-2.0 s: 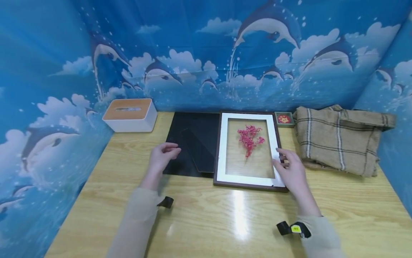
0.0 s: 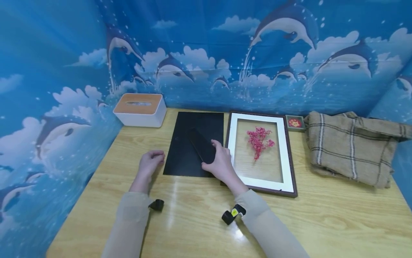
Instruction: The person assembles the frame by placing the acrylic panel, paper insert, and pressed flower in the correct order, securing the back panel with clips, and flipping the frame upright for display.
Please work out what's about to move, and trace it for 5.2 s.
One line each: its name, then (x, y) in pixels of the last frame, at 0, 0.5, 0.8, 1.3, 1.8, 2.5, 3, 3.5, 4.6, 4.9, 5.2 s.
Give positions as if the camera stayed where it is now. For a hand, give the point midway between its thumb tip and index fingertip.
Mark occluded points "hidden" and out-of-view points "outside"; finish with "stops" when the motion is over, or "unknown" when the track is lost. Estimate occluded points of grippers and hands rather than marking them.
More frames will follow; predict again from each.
black back panel with stand: (196, 142) (190, 142) (189, 141) (183, 139) (199, 138) (239, 137) (266, 142) (267, 145) (260, 147) stops
left hand: (162, 153) (163, 153) (162, 152) (153, 151) (169, 151) (207, 148) (231, 151) (232, 156) (227, 155) (229, 157) (228, 158)
right hand: (207, 151) (204, 153) (205, 153) (202, 151) (229, 151) (270, 160) (303, 163) (303, 166) (291, 164) stops

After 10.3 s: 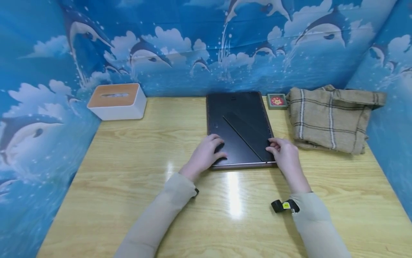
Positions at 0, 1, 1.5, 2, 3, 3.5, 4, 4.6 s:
left hand: (225, 148) (216, 146) (210, 107) (216, 106) (215, 110) (213, 115) (213, 132) (211, 138)

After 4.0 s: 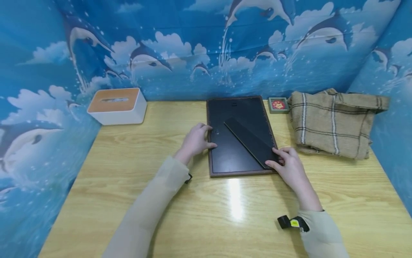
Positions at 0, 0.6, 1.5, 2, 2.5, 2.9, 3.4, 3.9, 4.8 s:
left hand: (214, 136) (211, 142) (213, 149) (214, 150) (213, 149) (213, 149) (214, 148) (212, 150) (213, 143)
right hand: (271, 155) (271, 155) (270, 154) (271, 155) (270, 155) (270, 155) (270, 154) (271, 155) (271, 144)

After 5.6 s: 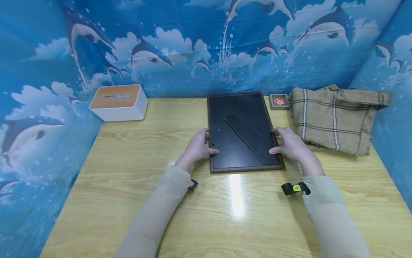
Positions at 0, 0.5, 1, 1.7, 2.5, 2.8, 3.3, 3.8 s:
left hand: (214, 140) (218, 130) (219, 130) (219, 130) (213, 121) (212, 117) stops

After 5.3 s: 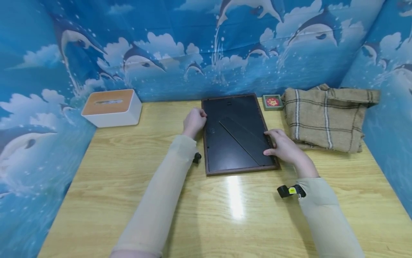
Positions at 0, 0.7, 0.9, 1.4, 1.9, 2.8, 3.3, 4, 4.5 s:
left hand: (205, 118) (206, 117) (206, 117) (205, 119) (207, 122) (207, 123) (207, 122) (202, 126) (202, 130)
right hand: (264, 142) (263, 148) (266, 146) (278, 147) (270, 164) (266, 160) (266, 161) (276, 138) (268, 132)

